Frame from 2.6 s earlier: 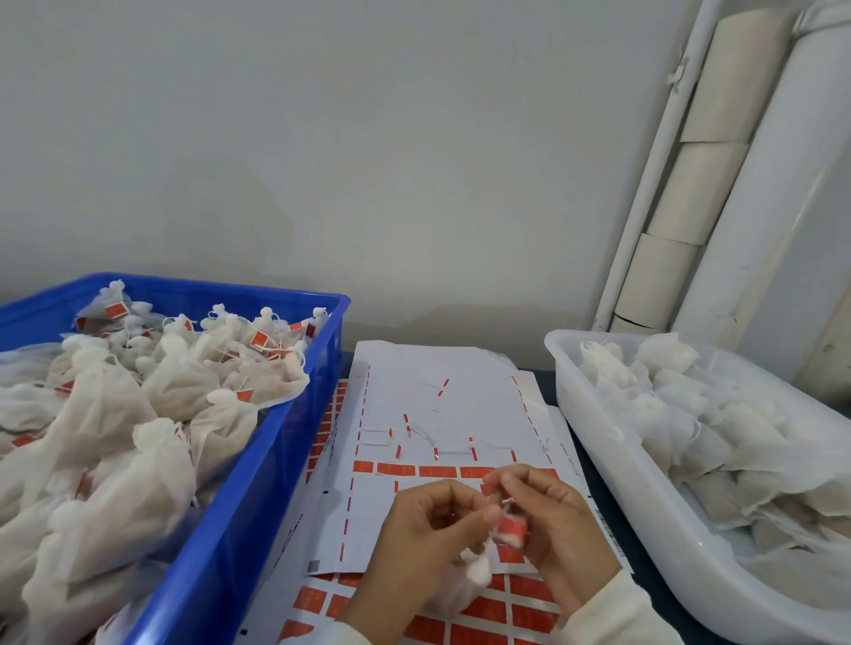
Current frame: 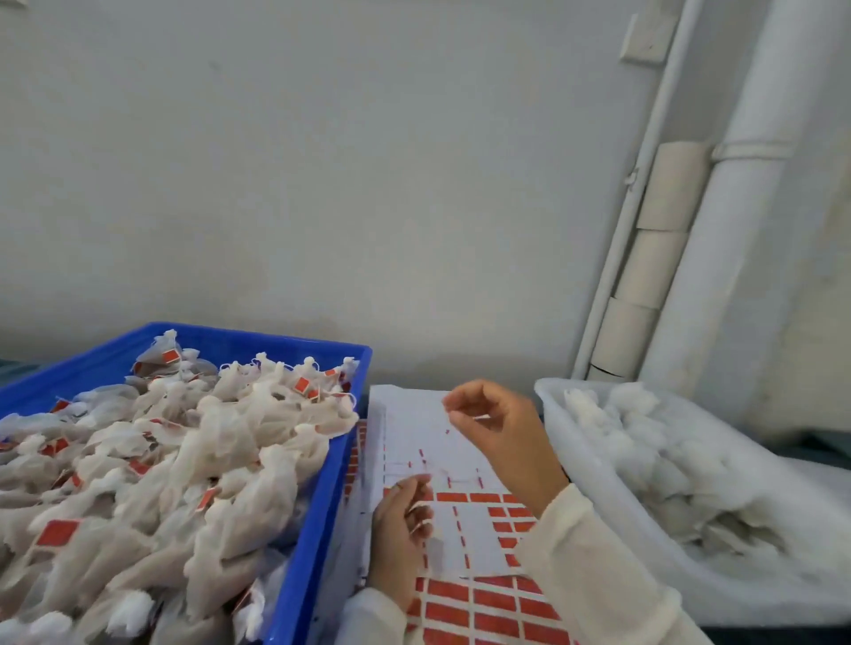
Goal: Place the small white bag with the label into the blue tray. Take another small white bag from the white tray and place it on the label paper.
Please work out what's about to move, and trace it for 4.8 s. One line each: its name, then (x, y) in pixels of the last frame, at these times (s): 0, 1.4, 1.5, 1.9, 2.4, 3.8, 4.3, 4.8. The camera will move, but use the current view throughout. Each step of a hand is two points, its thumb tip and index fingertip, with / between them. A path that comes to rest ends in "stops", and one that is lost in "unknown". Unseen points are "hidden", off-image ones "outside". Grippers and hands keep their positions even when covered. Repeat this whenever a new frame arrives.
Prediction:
small white drawstring bag: hidden (730, 510) (733, 506) (725, 456) (611, 431) (470, 507) (464, 515) (459, 523)
left hand: (406, 474)/(426, 478) (438, 480)/(456, 484) (439, 480)/(456, 485) (440, 480)/(456, 486) (447, 479)/(464, 488) unknown
right hand: (448, 415)/(444, 408) (761, 504)/(747, 500) (767, 506)/(762, 503) (714, 418)/(722, 434) (639, 412)/(627, 421) (488, 489)/(494, 490) unknown

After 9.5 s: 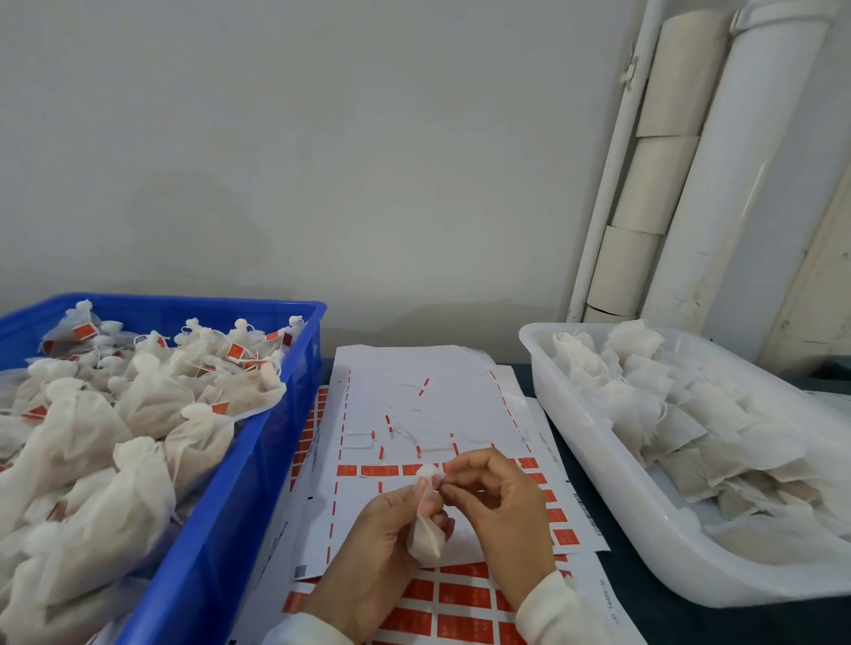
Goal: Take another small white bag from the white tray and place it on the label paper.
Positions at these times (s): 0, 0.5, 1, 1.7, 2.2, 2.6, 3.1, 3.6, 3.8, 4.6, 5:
small white drawstring bag: (425, 523) (423, 522) (426, 531) (422, 532) (420, 533) (419, 539) (431, 534) (436, 547) (436, 548) (420, 530) (425, 534)
left hand: (431, 477)/(457, 493) (430, 478)/(451, 500) (429, 481)/(439, 484) (447, 487)/(455, 496) (425, 486)/(437, 500) (419, 490)/(436, 499) (432, 485)/(449, 496) (439, 497)/(452, 514) (439, 497)/(448, 517) (431, 487)/(431, 502) (434, 488)/(430, 505)
right hand: (438, 486)/(444, 472) (437, 477)/(444, 471) (441, 487)/(444, 474) (439, 489)/(455, 483) (436, 494)/(445, 486) (428, 490)/(423, 488) (436, 484)/(432, 493) (441, 503)/(442, 510) (435, 507)/(439, 511) (446, 517)/(449, 504) (451, 498)/(450, 503)

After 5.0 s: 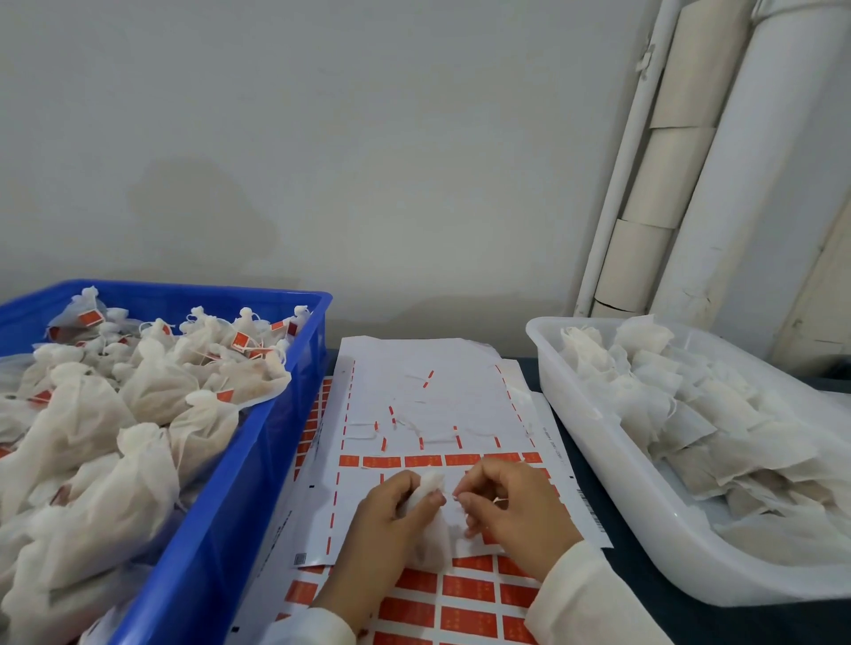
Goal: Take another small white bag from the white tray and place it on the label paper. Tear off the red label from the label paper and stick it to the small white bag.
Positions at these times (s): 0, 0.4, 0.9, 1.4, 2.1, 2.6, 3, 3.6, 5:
small white drawstring bag: (429, 527) (428, 527) (429, 533) (426, 533) (443, 549) (459, 527) (444, 494) hidden hidden
left hand: (439, 480)/(435, 497) (443, 485)/(441, 470) (431, 470)/(435, 489) (432, 476)/(431, 493) (444, 484)/(446, 486) (490, 520)/(484, 499) (479, 525)/(473, 517) (485, 533)/(473, 519) (492, 538)/(487, 524)
right hand: (456, 491)/(455, 495) (451, 488)/(456, 490) (467, 472)/(476, 471) (468, 480)/(473, 475) (489, 555)/(491, 490) (512, 614)/(502, 551) (488, 577)/(490, 533) (483, 507)/(486, 502) (485, 513)/(471, 525)

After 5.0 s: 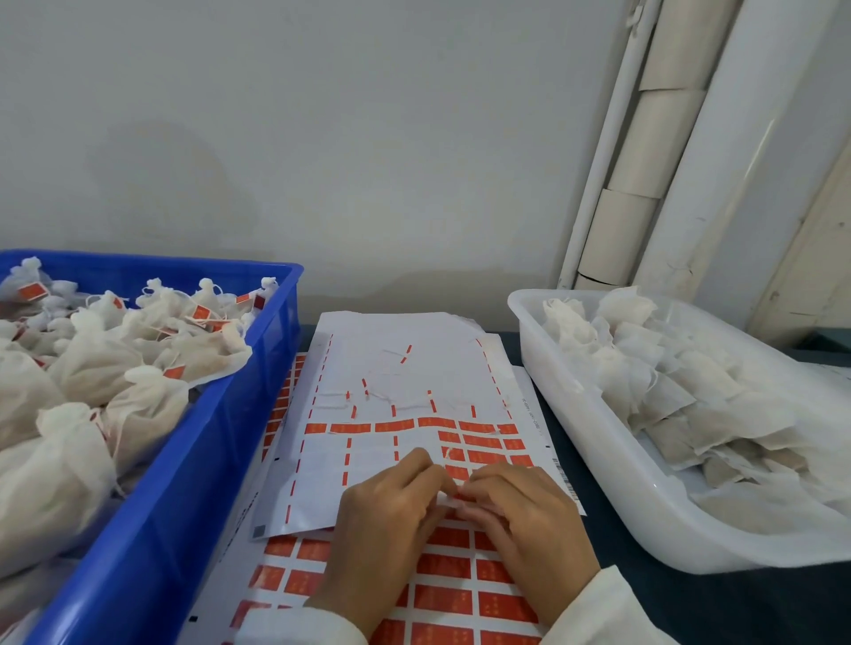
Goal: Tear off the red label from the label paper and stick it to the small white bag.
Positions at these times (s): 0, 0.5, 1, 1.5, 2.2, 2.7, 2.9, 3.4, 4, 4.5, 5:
small white drawstring bag: hidden hidden hidden hidden (414, 523) (426, 536) (423, 530) (431, 538) stops
red label: (455, 489) (463, 493) (468, 494) (518, 468) (477, 414) (452, 425) (459, 424) (472, 420) (464, 447) (457, 459) (460, 458)
left hand: (468, 516)/(463, 501) (464, 517)/(451, 509) (468, 520)/(456, 514) (467, 539)/(460, 516) (411, 450)/(428, 448) (428, 447)/(418, 442) (421, 441)/(407, 437) (440, 451)/(449, 471) (441, 454)/(445, 474) (449, 460)/(453, 474) (451, 460)/(457, 471)
right hand: (460, 490)/(447, 502) (453, 493)/(454, 500) (469, 481)/(473, 487) (532, 451)/(524, 461) (493, 429)/(475, 432) (476, 435)/(442, 453) (439, 490)/(444, 457) (464, 446)/(470, 465) (471, 448)/(492, 445) (463, 455)/(479, 448) (456, 458)/(480, 452)

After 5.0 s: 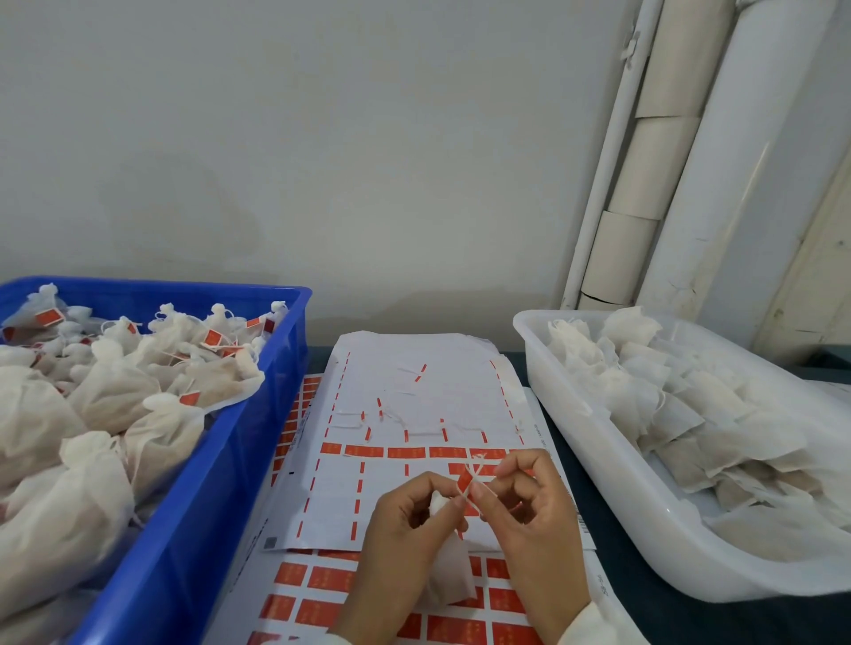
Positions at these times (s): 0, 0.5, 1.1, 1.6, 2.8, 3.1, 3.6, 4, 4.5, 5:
small white drawstring bag: (449, 564) (448, 564) (440, 560) (433, 561) (437, 564) (437, 566) (438, 557) (433, 556) (430, 556) (410, 546)
red label: (471, 483) (468, 483) (469, 499) (464, 503) (467, 500) (463, 505) (467, 494) (456, 499) (470, 493) hidden
left hand: (462, 485)/(469, 496) (467, 483)/(467, 499) (426, 460)/(471, 487) (462, 482)/(467, 495) (462, 492)/(471, 503) (451, 496)/(467, 512) (479, 502)/(474, 509) (458, 503)/(455, 517) (464, 493)/(468, 502) (424, 481)/(405, 510)
right hand: (467, 483)/(491, 476) (464, 480)/(490, 472) (474, 491)/(470, 490) (465, 501)/(465, 487) (465, 495)/(467, 498) (462, 500)/(466, 502) (462, 497)/(463, 483) (458, 501)/(457, 510) (465, 481)/(470, 500) (445, 506)/(450, 498)

